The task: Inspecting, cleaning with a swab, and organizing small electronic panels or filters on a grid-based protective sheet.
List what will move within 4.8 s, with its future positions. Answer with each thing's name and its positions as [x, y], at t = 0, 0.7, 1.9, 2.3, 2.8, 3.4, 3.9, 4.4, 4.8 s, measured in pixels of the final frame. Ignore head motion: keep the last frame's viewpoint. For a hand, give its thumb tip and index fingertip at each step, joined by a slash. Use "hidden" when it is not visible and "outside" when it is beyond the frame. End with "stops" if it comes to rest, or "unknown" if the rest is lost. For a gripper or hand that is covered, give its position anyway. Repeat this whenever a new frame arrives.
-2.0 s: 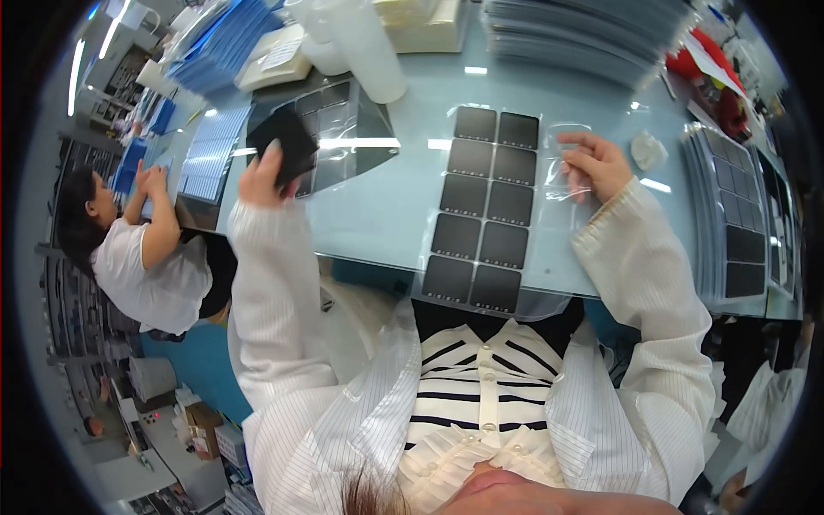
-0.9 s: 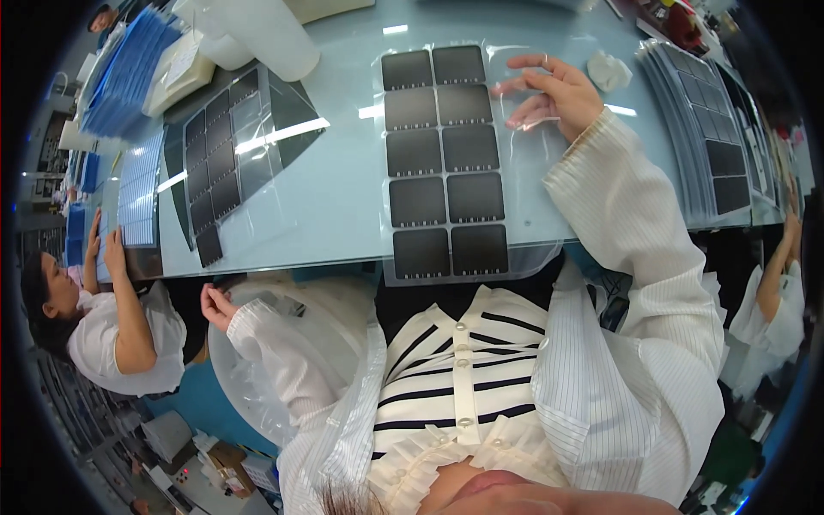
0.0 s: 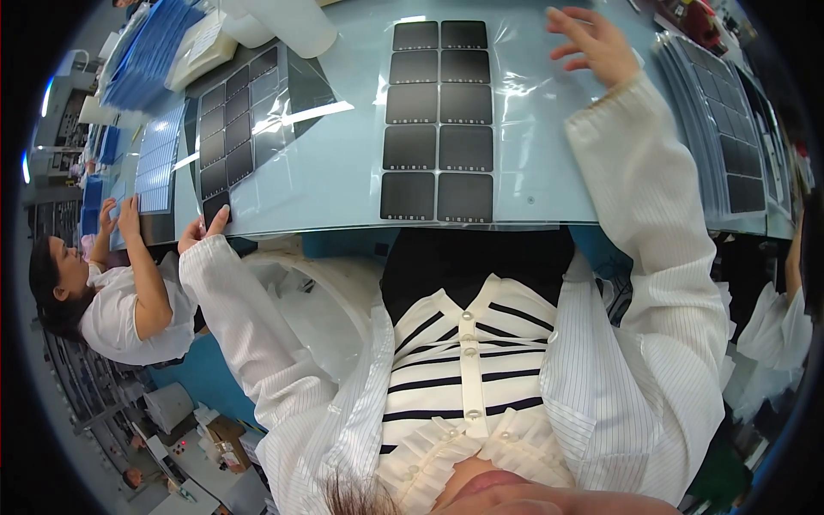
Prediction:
clear film partly filled with black panels: [242, 134] [220, 160] [234, 168] [246, 159] [255, 162] [249, 168] [252, 172] [256, 166] [262, 160]
black square panel: [216, 210] [221, 234] [497, 96] [520, 206] [522, 200] [517, 194] [529, 199] stops
black square panel: [241, 165] hidden [259, 181] [261, 184] [272, 190] [272, 192] [293, 178] stops
black square panel: [214, 178] hidden [223, 205] [226, 204] [240, 211] [240, 212] [250, 205] [247, 208] [253, 199]
black square panel: [238, 131] hidden [261, 151] [265, 152] [271, 156] [269, 156] [286, 149] [285, 148] [292, 145]
black square panel: [212, 148] hidden [227, 174] [232, 174] [239, 177] [236, 179] [247, 175] [243, 177] [248, 171]
black square panel: [237, 104] hidden [261, 124] [264, 123] [266, 125] [262, 126] [277, 120] [278, 122] [286, 121]
left hand: [221, 210]/[205, 216] [201, 252]/[218, 261] [196, 267]/[218, 227] [195, 277]/[227, 216] [219, 245]/[238, 220] [255, 229]/[248, 219] [282, 215]/[246, 224] [283, 218]/[266, 193] [284, 217]/[272, 203]
right hand: [560, 9]/[562, 17] [263, 238]/[249, 202] [506, 107]/[502, 95] [534, 224]/[531, 208] [529, 222]/[531, 203] [533, 217]/[531, 197] [549, 218]/[539, 194] [350, 195]/[308, 164] [302, 190]/[272, 174]

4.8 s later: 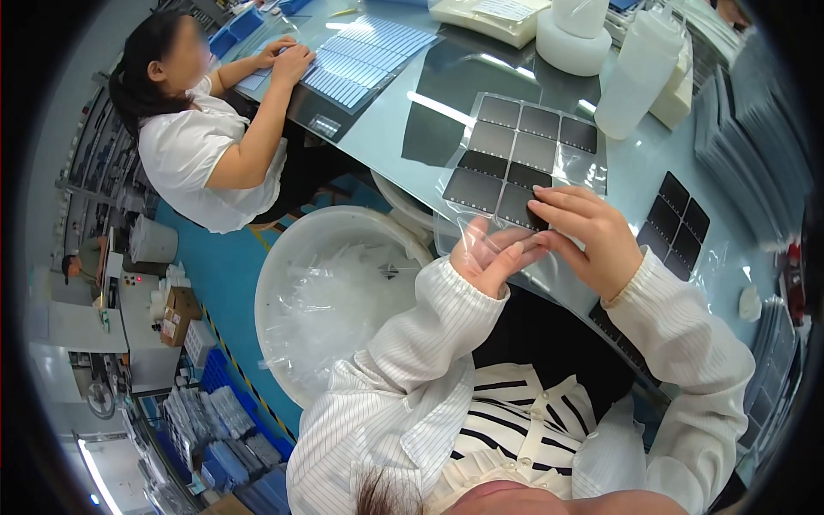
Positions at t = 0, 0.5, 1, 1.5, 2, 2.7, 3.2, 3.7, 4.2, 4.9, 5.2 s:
clear film partly filled with black panels: [525, 178] [525, 169] [522, 171] [524, 174] [515, 178] [526, 181] [520, 182] [515, 179] [556, 188] [536, 203] [532, 203]
black square panel: [521, 207] [526, 201] [618, 157] [706, 287] [700, 310] [672, 331] [672, 327] [676, 327] stops
black square panel: [472, 191] [476, 180] [468, 192] [467, 190] [457, 192] [463, 191] [457, 190] [451, 192] [487, 205] [673, 117] [706, 284]
black square panel: [528, 176] [528, 170] [525, 178] [525, 178] [518, 179] [519, 180] [514, 177] [512, 176] [520, 188] [533, 209] [523, 202]
black square panel: [483, 162] [483, 153] [479, 165] [479, 164] [475, 165] [486, 168] [481, 167] [476, 166] [484, 172] [497, 181] [492, 181]
black square panel: [534, 151] [534, 144] [532, 152] [533, 151] [530, 152] [539, 154] [533, 152] [530, 151] [559, 186] [554, 184] [547, 183]
left hand: [518, 246]/[483, 209] [514, 237]/[506, 203] [505, 249]/[508, 215] [515, 252]/[508, 201] [473, 222]/[478, 189] [473, 228]/[476, 198] [461, 226]/[472, 194] [461, 222]/[464, 190] [490, 259]/[497, 228] [471, 253]/[480, 203] [465, 253]/[460, 181]
right hand: [548, 239]/[538, 204] [548, 226]/[538, 196] [653, 166]/[644, 159] [716, 310]/[716, 293] [708, 331]/[713, 316] [673, 355]/[683, 341] [673, 351]/[682, 337] [674, 351]/[683, 333] [509, 265]/[511, 216] [682, 147]/[674, 138] [710, 303]/[713, 289]

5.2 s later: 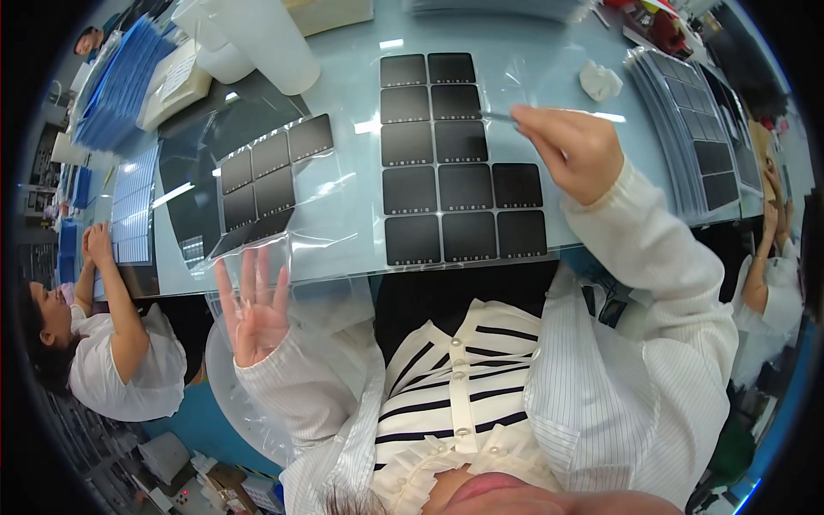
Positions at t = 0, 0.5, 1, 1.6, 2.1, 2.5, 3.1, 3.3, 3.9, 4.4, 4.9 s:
clear film partly filled with black panels: [277, 219] [274, 220] [272, 223] [270, 226] [262, 260] [279, 262] [278, 242] [284, 243] [290, 246] [288, 264] [299, 264]
black square panel: [500, 117] [503, 141] [505, 142] stops
black square panel: [269, 227] [264, 226] [265, 225] [265, 225] [260, 236] [274, 213] [499, 98] [492, 103] [495, 100] [503, 102] [503, 102]
black square panel: [232, 239] [226, 240] [222, 240] [218, 239] [215, 239] [214, 238] [211, 237] [211, 238] [228, 239] [240, 259] [246, 191]
right hand: [531, 127]/[517, 111] [529, 160]/[522, 143] [532, 159]/[526, 142] [480, 164]/[470, 134] [277, 248]/[264, 227] [272, 188]/[273, 188] [515, 109]/[503, 96] [505, 118]/[495, 104] [501, 112]/[490, 97] [288, 284]/[254, 244] [259, 157]/[262, 167]

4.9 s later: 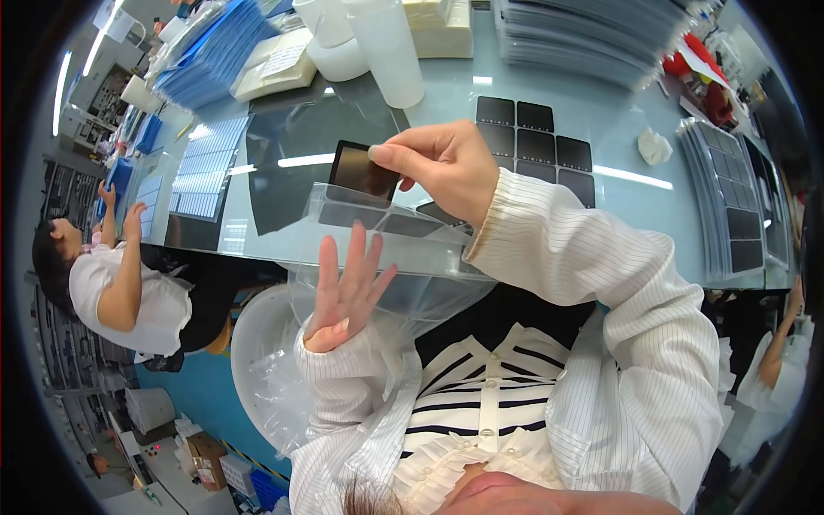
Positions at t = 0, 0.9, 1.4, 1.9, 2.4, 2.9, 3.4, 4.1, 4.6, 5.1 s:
clear film partly filled with black panels: [384, 251] [298, 119] [314, 154] stops
crumpled white wipe: [654, 147] [654, 147] [654, 147] [654, 147] [654, 147] [640, 143] [526, 250] [463, 255] [458, 260] [664, 191]
black square panel: [366, 173] [574, 118] [564, 128] [562, 124] [565, 116] stops
black square panel: hidden hidden [298, 144] [313, 135] stops
left hand: [347, 340]/[322, 233] [220, 152]/[223, 97] [246, 221]/[252, 212] [395, 233]/[396, 212] [449, 239]/[460, 208] [451, 231]/[459, 204] [448, 225]/[458, 198] [450, 218]/[460, 197] [449, 219]/[463, 201] [456, 230]/[461, 202]
right hand: [381, 149]/[376, 158] [596, 138]/[588, 124] [580, 145]/[577, 131] [580, 138]/[576, 125] [599, 123]/[599, 109] [638, 144]/[644, 132] [544, 243]/[547, 225] [475, 256]/[480, 242] [468, 263]/[466, 250] [661, 191]/[672, 177]

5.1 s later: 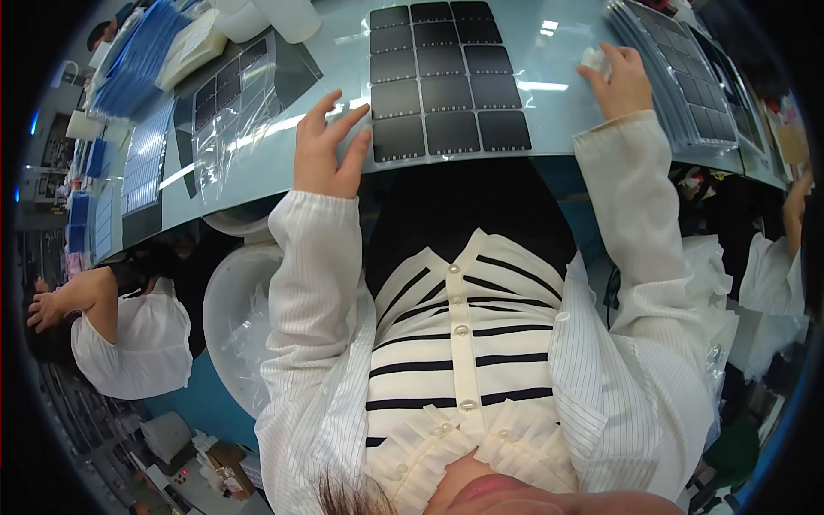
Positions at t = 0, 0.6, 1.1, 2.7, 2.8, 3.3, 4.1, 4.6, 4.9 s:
clear sheet with full grid of black panels: [443, 72] [440, 72] [449, 63] [424, 60] stops
clear film partly filled with black panels: [236, 116] [236, 116] [236, 116] [236, 116] [236, 116] [241, 112] [202, 94] [253, 144] [283, 129]
black square panel: [398, 138] [398, 139] [416, 128] hidden hidden hidden hidden hidden hidden
black square panel: [228, 94] [228, 94] [228, 94] [228, 94] [228, 94] [228, 94] [198, 88] [258, 97] [304, 81]
left hand: [362, 133]/[363, 106] [341, 139]/[344, 132] [402, 133]/[394, 164] [281, 209]/[292, 220] [278, 201]/[288, 207] [193, 131]/[187, 145] [181, 130]/[189, 119] [236, 147]/[242, 91] [265, 135]/[274, 75]
right hand: [590, 62]/[600, 47] [411, 170]/[410, 130] [397, 169]/[418, 112] [459, 167]/[436, 125] [472, 156]/[452, 116] [535, 84]/[525, 65] [458, 37]/[442, 18] [277, 131]/[244, 71] [306, 98]/[286, 66]

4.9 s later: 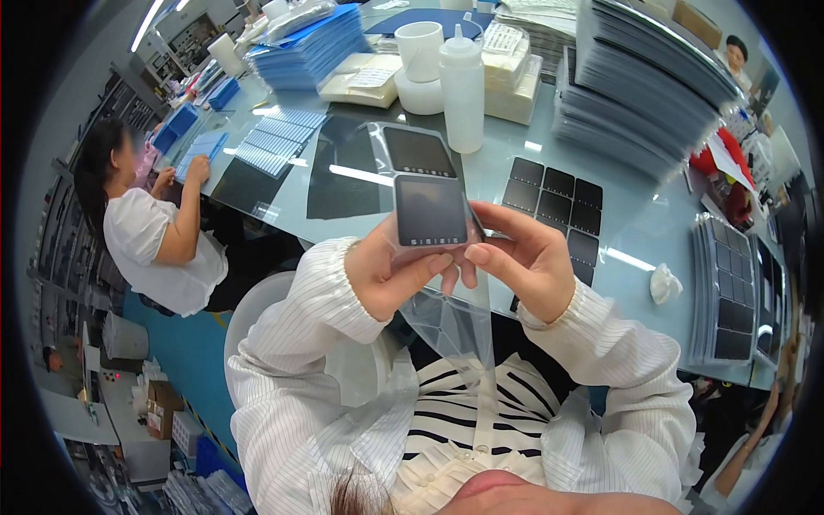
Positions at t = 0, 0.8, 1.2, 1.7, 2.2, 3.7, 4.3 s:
clear sheet with full grid of black panels: [551, 221] [551, 221] [551, 221] [551, 221] [550, 245] [560, 276] [740, 289]
clear film partly filled with black panels: [438, 245] [406, 229] [397, 199] [392, 194] stops
black square panel: [568, 312] [568, 312] [568, 312] [568, 312] [568, 312] [615, 319] [765, 347]
black square panel: [576, 279] [576, 279] [576, 279] [576, 279] [576, 279] [605, 283] [766, 316]
black square panel: [582, 248] [582, 248] [582, 248] [582, 248] [582, 248] [595, 250] [765, 286]
black square panel: [586, 219] [586, 219] [586, 219] [586, 219] [586, 219] [586, 221] [763, 255]
black square panel: [588, 194] [588, 194] [588, 194] [588, 194] [588, 194] [577, 195] [757, 229]
black square panel: [474, 224] [565, 239] [485, 289] [487, 285] [493, 288] [506, 350] [721, 350]
left hand: [439, 261]/[471, 229] [351, 224]/[365, 158] [362, 180]/[354, 138] [306, 195]/[311, 174] [476, 290]/[492, 258] [500, 329]/[509, 320] [508, 280]/[524, 271]
right hand: [478, 252]/[469, 206] [588, 247]/[586, 243] [481, 308]/[489, 291] [481, 304]/[494, 287] [487, 357]/[491, 338] [597, 332]/[578, 329] [756, 352]/[749, 354]

